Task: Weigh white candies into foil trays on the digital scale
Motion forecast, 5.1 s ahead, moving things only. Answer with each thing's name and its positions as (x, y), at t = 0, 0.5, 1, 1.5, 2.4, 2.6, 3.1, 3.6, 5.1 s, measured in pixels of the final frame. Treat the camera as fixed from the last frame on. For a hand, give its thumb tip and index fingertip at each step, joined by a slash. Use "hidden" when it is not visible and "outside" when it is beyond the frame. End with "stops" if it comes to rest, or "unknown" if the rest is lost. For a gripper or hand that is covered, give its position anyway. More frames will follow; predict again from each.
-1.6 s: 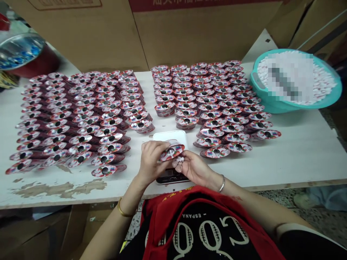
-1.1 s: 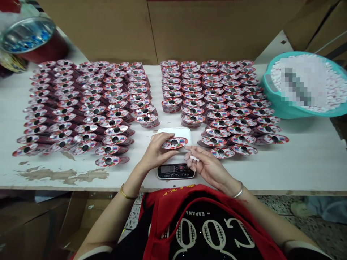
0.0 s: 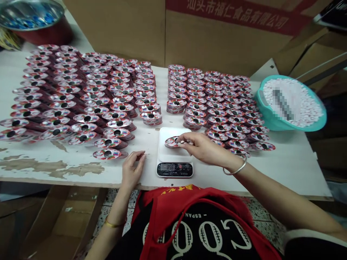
red oval foil tray: (177, 142) (177, 142) (177, 142) (177, 142) (176, 107) stops
red oval foil tray: (151, 116) (151, 116) (151, 116) (151, 116) (151, 116) (151, 116) (158, 120) (180, 139) (177, 139)
handful of white candies: (183, 142) (188, 135) (179, 137) (207, 137) (237, 146) (234, 147) (213, 150) (211, 154) hidden
left hand: (145, 156)/(145, 153) (146, 156)/(146, 153) (146, 156)/(147, 153) (146, 155)/(146, 153) (180, 113)/(181, 106) (171, 116)/(171, 107) (160, 125)/(159, 124) (178, 146)/(178, 133) (150, 151)/(152, 141)
right hand: (179, 144)/(177, 146) (185, 131)/(188, 136) (176, 138)/(175, 140) (205, 132)/(200, 127) (238, 135)/(231, 136) (236, 139)/(230, 136) (211, 150)/(205, 144) (208, 154)/(201, 150) (277, 86)/(274, 87)

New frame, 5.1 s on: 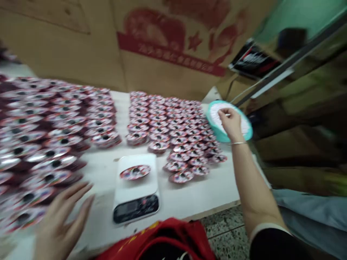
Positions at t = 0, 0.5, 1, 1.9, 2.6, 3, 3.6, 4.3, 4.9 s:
handful of white candies: hidden hidden hidden (139, 172) (151, 167) (142, 171) (147, 164) (159, 172) (151, 187)
right hand: (218, 113)/(218, 113) (220, 120)/(221, 122) (228, 115)/(227, 116) (141, 172)/(135, 173) (149, 168)/(148, 166) (143, 172)/(135, 175) (144, 162)/(142, 162) (157, 167)/(157, 166) (150, 175)/(146, 178)

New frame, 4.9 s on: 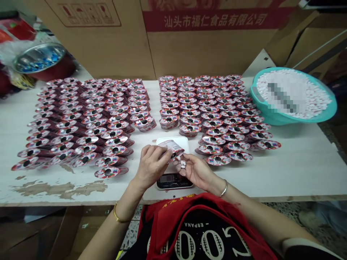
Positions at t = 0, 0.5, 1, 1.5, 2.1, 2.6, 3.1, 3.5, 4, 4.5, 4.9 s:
red oval foil tray: (171, 149) (166, 128) (169, 127) stops
red oval foil tray: (144, 123) (144, 123) (141, 122) (164, 142) (172, 150) stops
handful of white candies: (183, 164) (184, 164) (185, 166) (193, 168) (197, 162) (177, 147) (171, 146) (173, 138) hidden hidden hidden
left hand: (169, 157)/(173, 151) (166, 134)/(165, 126) (154, 126)/(149, 121) (164, 145)/(165, 142) (154, 161)/(152, 148) (151, 165)/(153, 155) (169, 164)/(170, 150) (173, 161)/(173, 149) (178, 167)/(186, 161) (176, 153)/(182, 145) (156, 155)/(155, 147)
right hand: (181, 154)/(178, 156) (182, 154)/(175, 154) (182, 156)/(178, 156) (191, 167)/(187, 163) (192, 163)/(190, 160) (174, 149)/(174, 152) (172, 150)/(167, 149) (176, 138)/(167, 135) (283, 91)/(281, 90) (266, 107)/(272, 107) (276, 94)/(283, 95)

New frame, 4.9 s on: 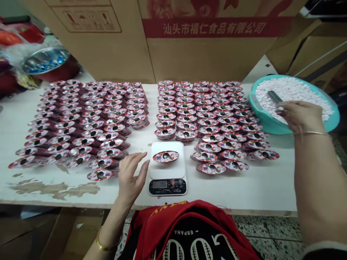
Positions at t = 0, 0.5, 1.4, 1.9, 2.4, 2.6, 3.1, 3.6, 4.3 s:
left hand: (148, 162)/(147, 154) (149, 175)/(151, 168) (146, 168)/(147, 159) (165, 166)/(168, 156) (142, 166)/(143, 158) (144, 168)/(146, 161) (148, 172)/(150, 165) (148, 169)/(148, 160) (159, 165)/(160, 153)
right hand: (274, 104)/(281, 105) (161, 152)/(157, 155) (282, 115)/(285, 115) (276, 117)/(280, 118) unknown

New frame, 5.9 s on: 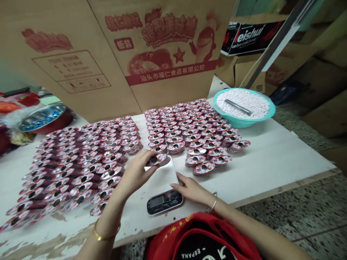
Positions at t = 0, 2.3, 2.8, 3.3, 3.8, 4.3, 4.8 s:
red oval foil tray: (157, 160) (158, 151) stops
red oval foil tray: (132, 145) (135, 158) (143, 180) stops
handful of white candies: hidden hidden (157, 167) (154, 166) (144, 175) stops
left hand: (157, 163)/(159, 154) (137, 159)/(138, 160) (129, 188)/(130, 177) (131, 211)/(139, 207) (129, 210)/(133, 203) stops

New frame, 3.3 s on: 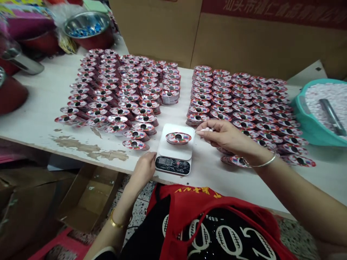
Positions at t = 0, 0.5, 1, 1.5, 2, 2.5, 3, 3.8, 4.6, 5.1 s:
red oval foil tray: (178, 137) (178, 137) (178, 137) (178, 137) (178, 137) (178, 137) (178, 137) (213, 137) stops
red oval foil tray: (170, 94) (170, 94) (170, 94) (170, 94) (170, 94) (170, 94) (170, 94) (170, 94) (179, 133) (177, 138)
handful of white candies: (205, 131) (183, 134) (181, 135) (179, 133) (180, 132) (202, 133) (190, 132) (261, 138) (212, 158) (212, 155)
left hand: (154, 157)/(159, 156) (153, 155)/(156, 151) (153, 154)/(156, 151) (154, 153)/(156, 150) (154, 153)/(156, 150) (155, 152)/(156, 150) (157, 151)/(158, 145) (214, 139)/(212, 128) (179, 134)/(179, 134) (156, 139)/(155, 133)
right hand: (196, 132)/(198, 135) (183, 135)/(181, 138) (179, 138)/(176, 138) (178, 136)/(180, 139) (180, 133)/(178, 135) (199, 130)/(196, 130) (186, 132)/(184, 135) (261, 131)/(252, 129) (211, 151)/(207, 150) (210, 150)/(206, 150)

